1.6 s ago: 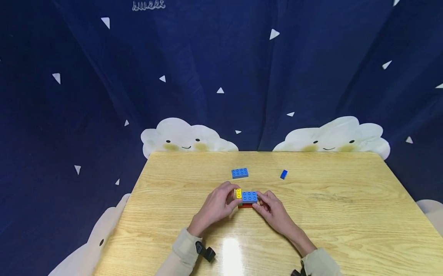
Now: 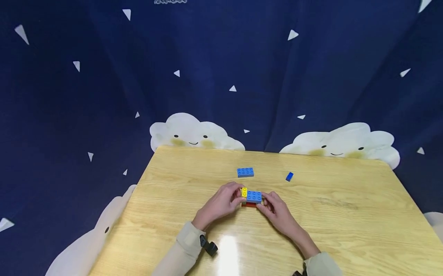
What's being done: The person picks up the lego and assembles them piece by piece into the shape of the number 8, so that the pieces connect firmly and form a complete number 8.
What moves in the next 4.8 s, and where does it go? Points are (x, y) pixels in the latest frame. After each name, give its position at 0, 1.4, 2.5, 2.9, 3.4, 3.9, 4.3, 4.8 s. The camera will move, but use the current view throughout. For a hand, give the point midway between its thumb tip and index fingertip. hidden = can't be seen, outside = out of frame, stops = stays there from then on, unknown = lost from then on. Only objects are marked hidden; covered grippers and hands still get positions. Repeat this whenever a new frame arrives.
small dark blue lego brick: (289, 176) (288, 178) (285, 184) (285, 185) (282, 186) (274, 186) (266, 188) (260, 191)
right hand: (259, 200) (287, 181) (286, 184) (286, 186) (283, 186) (274, 188) (267, 188) (261, 192)

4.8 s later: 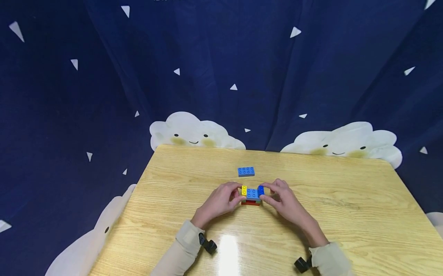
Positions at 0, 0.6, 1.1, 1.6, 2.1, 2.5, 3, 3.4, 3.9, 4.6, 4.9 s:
left hand: (247, 193) (247, 194) (246, 193) (246, 192) (248, 192) (243, 189) (238, 177) (241, 175) (243, 173) (243, 175) (241, 176)

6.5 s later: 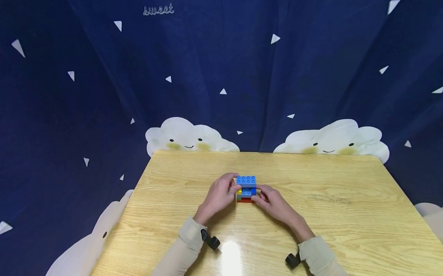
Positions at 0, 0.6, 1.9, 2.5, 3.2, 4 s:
left hand: (242, 181) (242, 184) (242, 185) (242, 186) (242, 186) (241, 192)

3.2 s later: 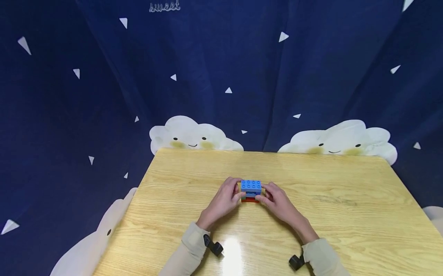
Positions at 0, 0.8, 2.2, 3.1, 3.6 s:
small dark blue lego brick: hidden (258, 194) (259, 190) (258, 183) (257, 180)
light blue 2x4 lego brick: (251, 186) (251, 186) (252, 182) (251, 176) (250, 174)
small yellow lego brick: hidden (245, 193) (245, 189) (244, 182) (244, 180)

